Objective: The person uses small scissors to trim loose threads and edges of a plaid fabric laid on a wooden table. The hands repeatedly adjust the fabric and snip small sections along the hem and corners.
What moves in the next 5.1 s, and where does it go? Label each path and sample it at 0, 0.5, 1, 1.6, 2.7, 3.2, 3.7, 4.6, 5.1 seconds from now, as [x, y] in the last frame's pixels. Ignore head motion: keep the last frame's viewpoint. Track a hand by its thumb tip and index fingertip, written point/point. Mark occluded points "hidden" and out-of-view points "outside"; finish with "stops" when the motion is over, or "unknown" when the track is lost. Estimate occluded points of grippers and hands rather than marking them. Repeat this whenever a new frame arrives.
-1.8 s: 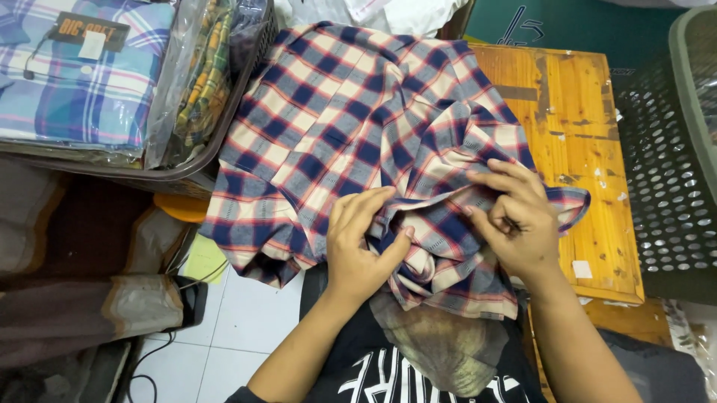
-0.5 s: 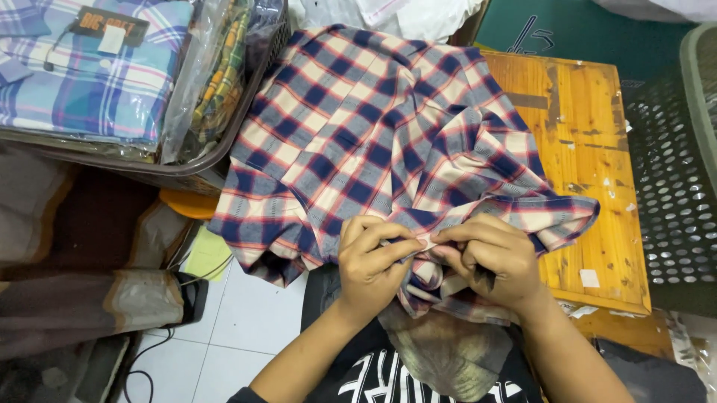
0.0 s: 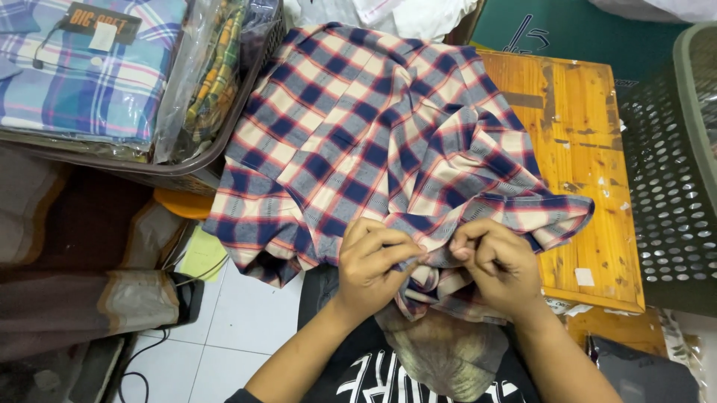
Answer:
navy, cream and red plaid shirt: [383, 166] [386, 164] [390, 165] [387, 153] [394, 158] [397, 157] [396, 160] [392, 155] [384, 162]
small black thread scissors: [489, 274] [496, 277] [519, 292] [590, 250] [601, 247] [604, 252] [603, 255] [549, 290] hidden
left hand: [424, 251]/[423, 251] [338, 198]/[341, 187] [339, 203]/[326, 167] [335, 209]/[318, 174] [473, 282]/[470, 270] [441, 245]/[444, 252] [451, 267]/[446, 270] [467, 270]/[457, 272] [383, 270]/[354, 274]
right hand: [454, 244]/[488, 279] [471, 269]/[498, 274] [487, 291]/[526, 292] [556, 236]/[580, 262] [554, 237]/[583, 261] [557, 241]/[586, 263] [557, 242]/[584, 269] [508, 287]/[558, 294] [507, 244]/[528, 253]

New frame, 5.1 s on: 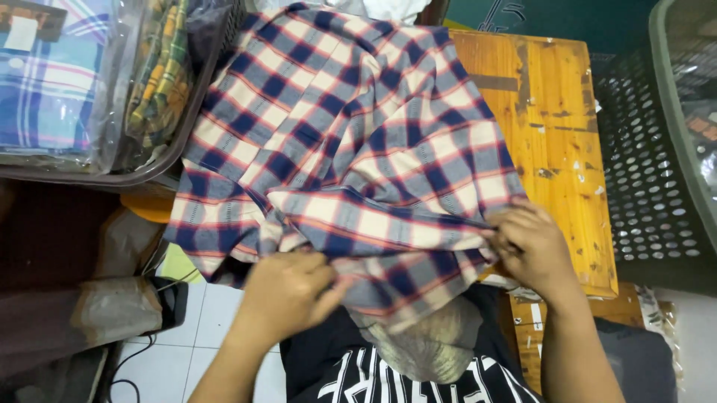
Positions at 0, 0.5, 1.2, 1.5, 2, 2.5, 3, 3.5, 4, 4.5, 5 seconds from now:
navy, cream and red plaid shirt: [350, 162] [360, 167] [366, 169] [441, 190] [394, 186] [387, 176] [387, 165] [394, 175] [388, 174] [404, 187] [393, 175]
small black thread scissors: hidden hidden hidden hidden hidden hidden hidden [552, 109] [429, 212] hidden hidden
left hand: [352, 280]/[322, 285] [284, 269]/[277, 240] [350, 250]/[289, 201] [396, 301]/[371, 246] [272, 224]/[278, 182] [297, 194]/[280, 166] [377, 242]/[395, 215] [327, 338]/[342, 328] [394, 249]/[356, 215] [258, 245]/[259, 249] [380, 322]/[396, 321]
right hand: [482, 241]/[503, 250] [665, 237]/[659, 231] [559, 235]/[559, 228] [612, 343]/[638, 361] [483, 303]/[489, 312] [546, 116]/[559, 111] [461, 217]/[461, 209] [550, 118]/[560, 127] [408, 231]/[430, 198] [465, 100]/[467, 98] [375, 228]/[397, 227]

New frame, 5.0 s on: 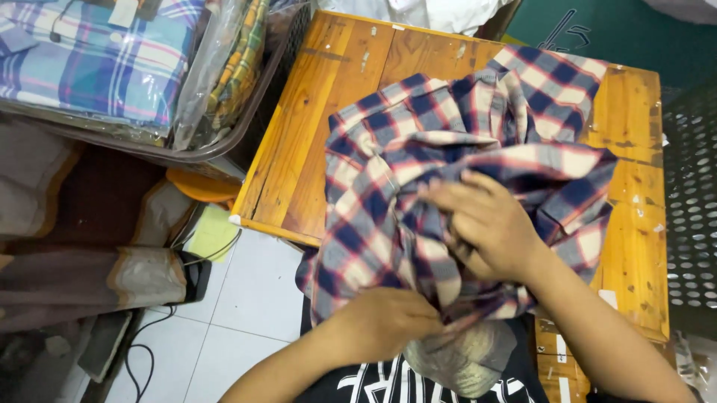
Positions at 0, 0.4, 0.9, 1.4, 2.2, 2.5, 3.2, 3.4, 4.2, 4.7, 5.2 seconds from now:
navy, cream and red plaid shirt: [459, 185] [470, 194] [466, 190] [470, 185] [474, 184] [476, 183] [474, 185] [475, 186] [476, 186] [479, 189] [474, 192]
small black thread scissors: hidden hidden [529, 244] [486, 264] [507, 243] [461, 242] [447, 246] [445, 247] hidden hidden [515, 265]
left hand: [425, 328]/[440, 330] [405, 202]/[382, 158] [407, 222]/[405, 212] [440, 249]/[434, 246] [441, 249]/[441, 239] [437, 241]/[435, 239] [438, 246]/[445, 245] [438, 246]/[445, 245] [439, 245]/[446, 244] [370, 199]/[371, 195] [335, 184]/[332, 189]
right hand: [441, 235]/[460, 236] [466, 270]/[475, 273] [495, 234]/[520, 262] [436, 253]/[484, 276] [470, 233]/[491, 253] [476, 249]/[445, 243] [464, 232]/[470, 259] [464, 230]/[470, 260] [464, 227]/[469, 260] [451, 260]/[472, 246] [477, 269]/[479, 273]

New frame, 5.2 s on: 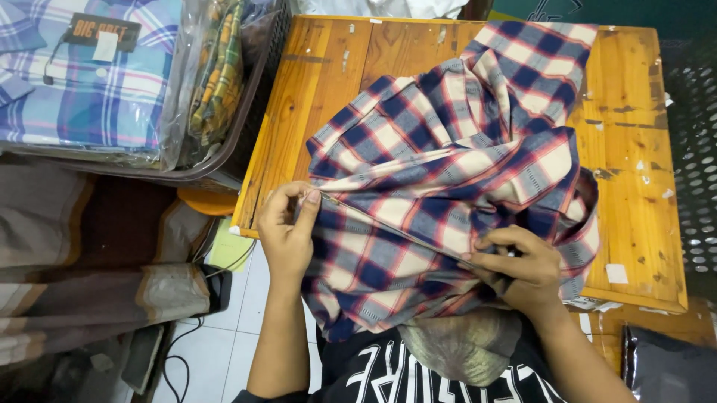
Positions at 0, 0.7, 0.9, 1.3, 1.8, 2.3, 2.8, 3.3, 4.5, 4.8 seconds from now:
navy, cream and red plaid shirt: [454, 181] [451, 186] [450, 184] [447, 183] [444, 186] [448, 189] [446, 195] [440, 193] stops
small black thread scissors: [504, 251] [498, 247] [505, 241] [494, 251] [480, 265] [465, 280] [449, 241] [456, 236] [450, 257] [453, 258]
left hand: [315, 190]/[313, 194] [420, 253]/[422, 249] [413, 256]/[413, 237] [401, 235]/[404, 228] [379, 227]/[385, 225] [374, 236]/[378, 228] [429, 271]/[381, 212] [382, 254]/[375, 207] [394, 275]/[398, 257] [406, 271]/[405, 258]
right hand: [467, 259]/[469, 263] [471, 232]/[466, 218] [497, 226]/[483, 221] [459, 241]/[470, 231] [408, 304]/[426, 292] [432, 271]/[435, 248] [434, 226]/[424, 221] [418, 221]/[421, 200] [416, 252]/[410, 261] [421, 254]/[415, 265]

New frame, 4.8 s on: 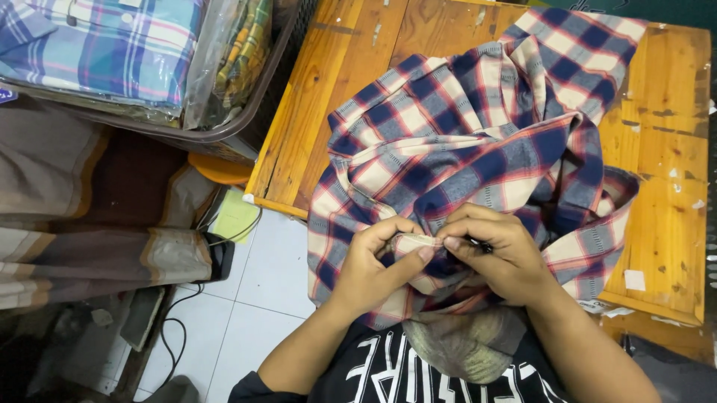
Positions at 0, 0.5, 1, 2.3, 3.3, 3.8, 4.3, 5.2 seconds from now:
small black thread scissors: [479, 244] [494, 261] [480, 255] [489, 252] [494, 268] [475, 261] hidden hidden
left hand: [427, 253]/[427, 240] [424, 232]/[436, 245] [443, 261]/[439, 244] [446, 265]/[441, 255] [451, 271]/[448, 241] [431, 252]/[434, 256] [430, 253]/[433, 257] [432, 253]/[440, 254]
right hand: [446, 237]/[438, 248] [443, 247]/[446, 243] [455, 237]/[451, 245] [454, 237]/[450, 242] [459, 242]/[456, 247] [479, 270]/[475, 247] [447, 269]/[458, 260] [445, 261]/[450, 266]

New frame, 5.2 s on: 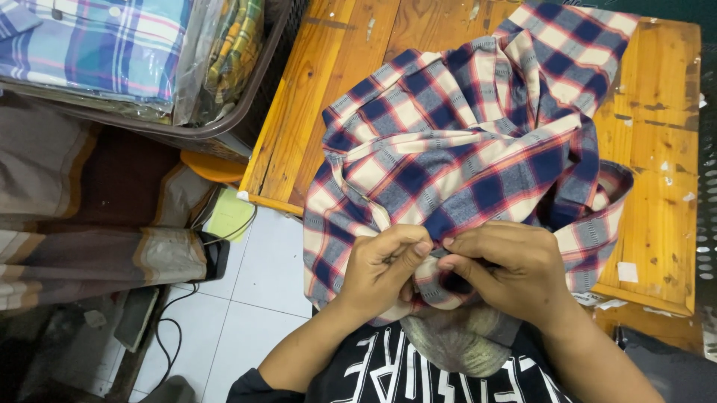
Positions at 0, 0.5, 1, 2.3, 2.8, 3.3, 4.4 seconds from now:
small black thread scissors: hidden hidden [472, 262] hidden [502, 253] [468, 239] [475, 213]
left hand: [428, 247]/[436, 247] [422, 243]/[431, 248] [380, 215]/[387, 227] [438, 257]/[444, 257] [427, 250]/[432, 249] [339, 200]/[350, 203] [395, 242]/[384, 216]
right hand: [441, 254]/[446, 259] [444, 249]/[449, 257] [441, 265]/[449, 257] [450, 263]/[454, 256] [484, 270]/[477, 232] [446, 233]/[448, 222] [447, 201]/[448, 199]

